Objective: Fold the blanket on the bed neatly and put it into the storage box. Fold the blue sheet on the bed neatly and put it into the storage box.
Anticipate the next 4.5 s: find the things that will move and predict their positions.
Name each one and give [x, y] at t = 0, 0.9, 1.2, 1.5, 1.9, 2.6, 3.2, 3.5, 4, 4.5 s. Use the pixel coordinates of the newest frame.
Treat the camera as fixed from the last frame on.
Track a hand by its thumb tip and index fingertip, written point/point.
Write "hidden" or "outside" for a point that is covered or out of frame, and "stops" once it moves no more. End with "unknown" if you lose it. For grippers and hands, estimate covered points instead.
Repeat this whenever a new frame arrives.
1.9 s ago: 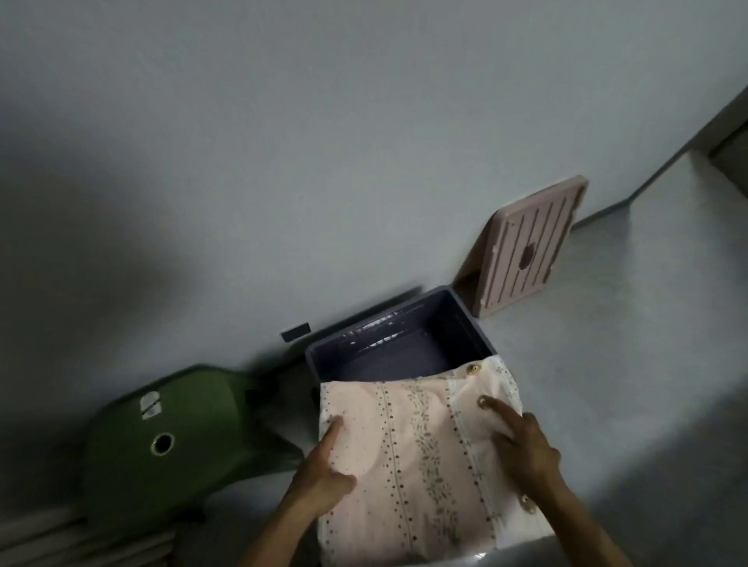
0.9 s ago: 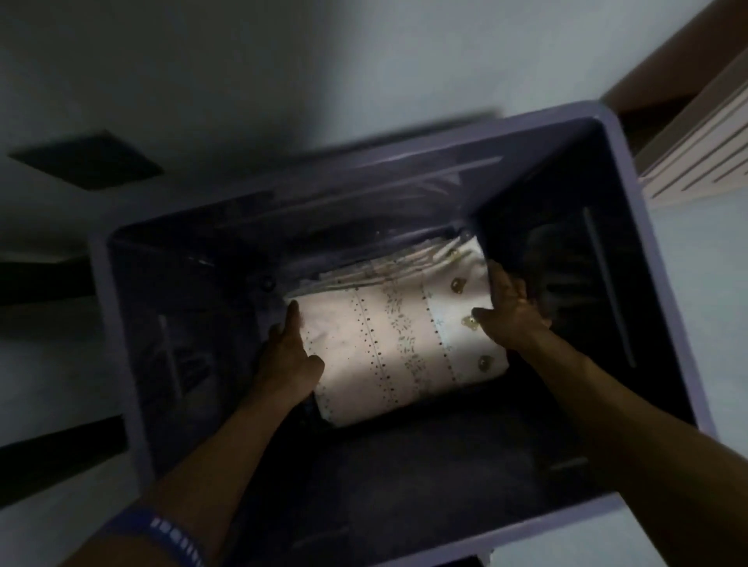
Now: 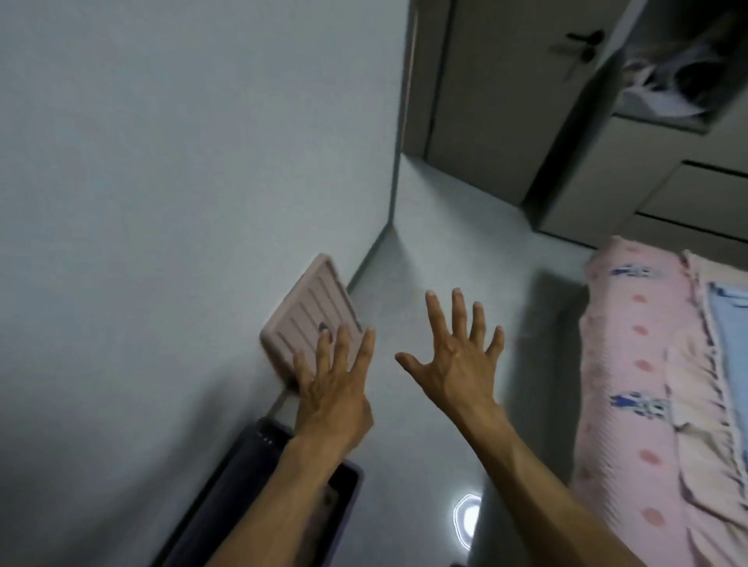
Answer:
light blue sheet: [735, 351] [735, 351] [735, 351] [735, 351] [735, 351] [735, 351] [735, 351] outside outside outside
left hand: [371, 383]/[374, 317] [672, 178]/[693, 142] [740, 160]/outside outside outside outside outside outside outside outside
right hand: [407, 344]/[446, 286] [724, 186]/outside outside outside outside outside [744, 286]/outside [734, 282]/[738, 291] [724, 269]/[712, 275] [730, 282]/[709, 285]

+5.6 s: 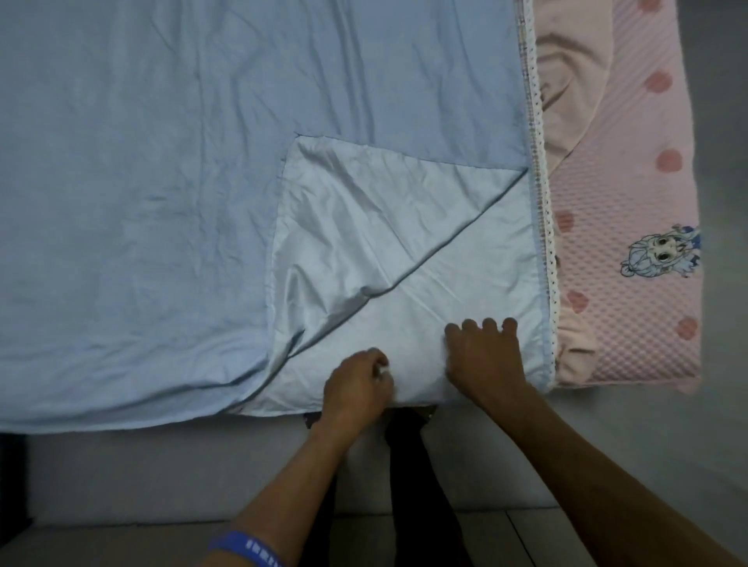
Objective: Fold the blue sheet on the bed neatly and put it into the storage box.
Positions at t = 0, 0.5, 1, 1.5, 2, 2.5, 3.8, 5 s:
light blue sheet: [234, 175] [226, 185] [249, 207] [283, 206] [274, 225] [116, 161] outside [315, 186]
left hand: [378, 363]/[378, 358] [337, 302]/[315, 262] [397, 425]/[402, 404] [452, 395]/[449, 366] [434, 394]/[441, 384] [124, 337]/[107, 316] outside [417, 408]/[421, 416]
right hand: [455, 361]/[460, 355] [368, 262]/[351, 221] [456, 374]/[452, 356] [475, 350]/[476, 341] [493, 370]/[480, 353] [144, 332]/[134, 305] outside [391, 233]/[392, 258]

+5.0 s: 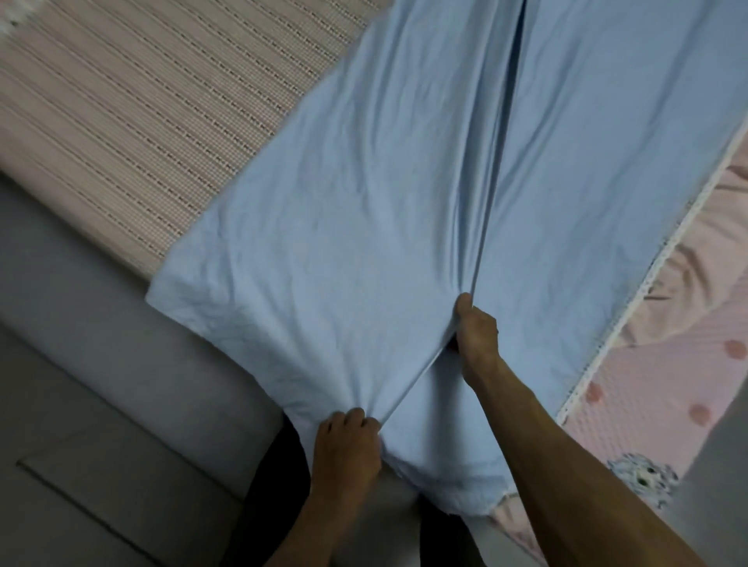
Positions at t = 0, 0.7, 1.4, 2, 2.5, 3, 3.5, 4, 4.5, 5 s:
light blue sheet: [444, 210] [489, 273] [451, 95] stops
left hand: [374, 450]/[371, 459] [497, 546]/[494, 547] outside/[698, 408] unknown
right hand: [467, 295]/[452, 315] [566, 372]/[549, 396] outside unknown

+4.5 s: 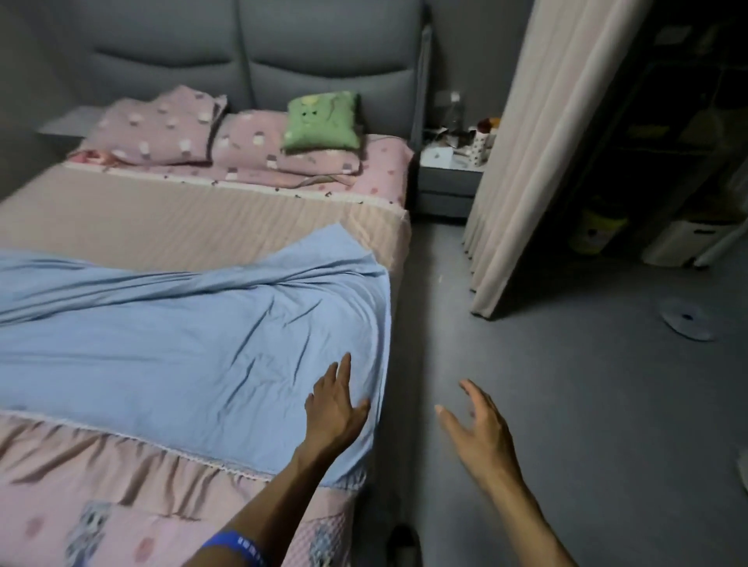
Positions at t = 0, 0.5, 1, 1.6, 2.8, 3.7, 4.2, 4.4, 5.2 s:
light blue sheet: [164, 351] [164, 351] [164, 351] [211, 361] [220, 358] [229, 377] [228, 373] stops
left hand: [369, 391]/[344, 349] [368, 264]/[345, 242] [335, 224]/[309, 210] [322, 267]/[306, 262] [296, 442]/[312, 443] [314, 464]/[314, 475] [331, 462]/[299, 467] [338, 470]/[306, 475] [373, 426]/[343, 412]
right hand: [439, 403]/[462, 375] [425, 254]/[429, 237] [351, 199]/[346, 186] [319, 241]/[308, 229] [362, 449]/[345, 443] [355, 313]/[353, 299] [361, 310]/[346, 306] [374, 309]/[360, 308] [380, 342]/[363, 321]

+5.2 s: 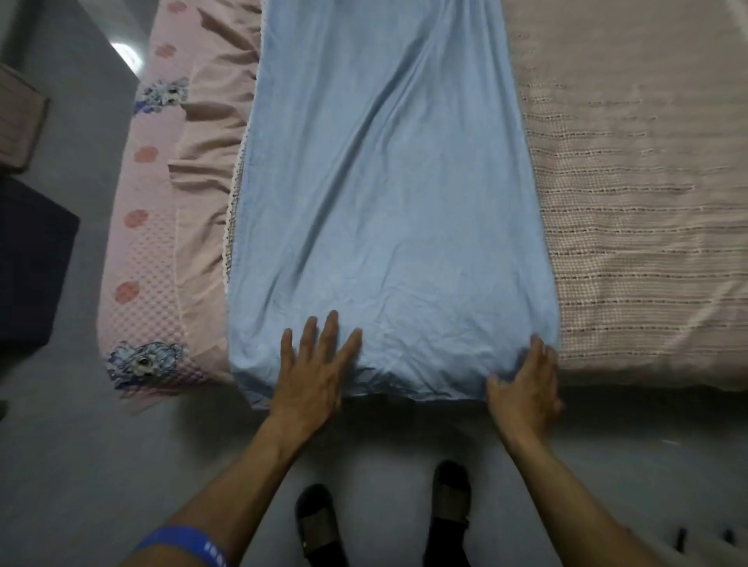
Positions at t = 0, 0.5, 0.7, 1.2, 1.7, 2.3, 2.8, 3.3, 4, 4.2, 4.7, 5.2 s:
light blue sheet: [392, 164] [390, 66] [390, 66] [390, 66] [390, 66] [390, 66] [390, 66] [390, 66] [422, 38] [420, 42] [415, 52] [424, 73]
left hand: [324, 400]/[338, 341] [312, 441]/[311, 368] [234, 299]/[199, 158] unknown
right hand: [485, 380]/[518, 337] [441, 393]/[447, 339] [338, 218]/[353, 125] unknown

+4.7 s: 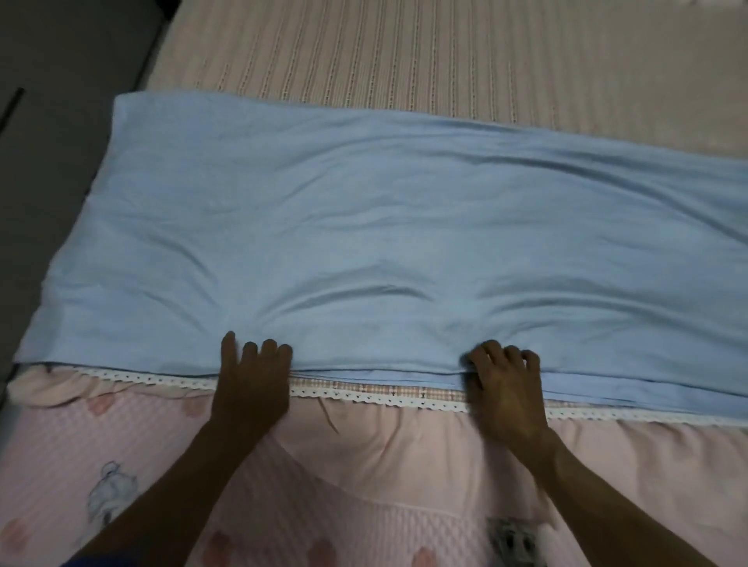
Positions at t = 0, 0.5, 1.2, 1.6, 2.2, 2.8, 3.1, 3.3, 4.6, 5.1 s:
light blue sheet: [432, 251] [475, 252] [530, 260] [568, 271] outside outside outside outside outside outside
left hand: [280, 372]/[282, 361] [448, 375]/[443, 355] [506, 393]/[515, 389] [595, 399]/[599, 392] outside outside outside outside outside outside
right hand: [483, 376]/[482, 367] [586, 369]/[579, 352] [709, 423]/[693, 397] outside outside outside outside outside outside outside

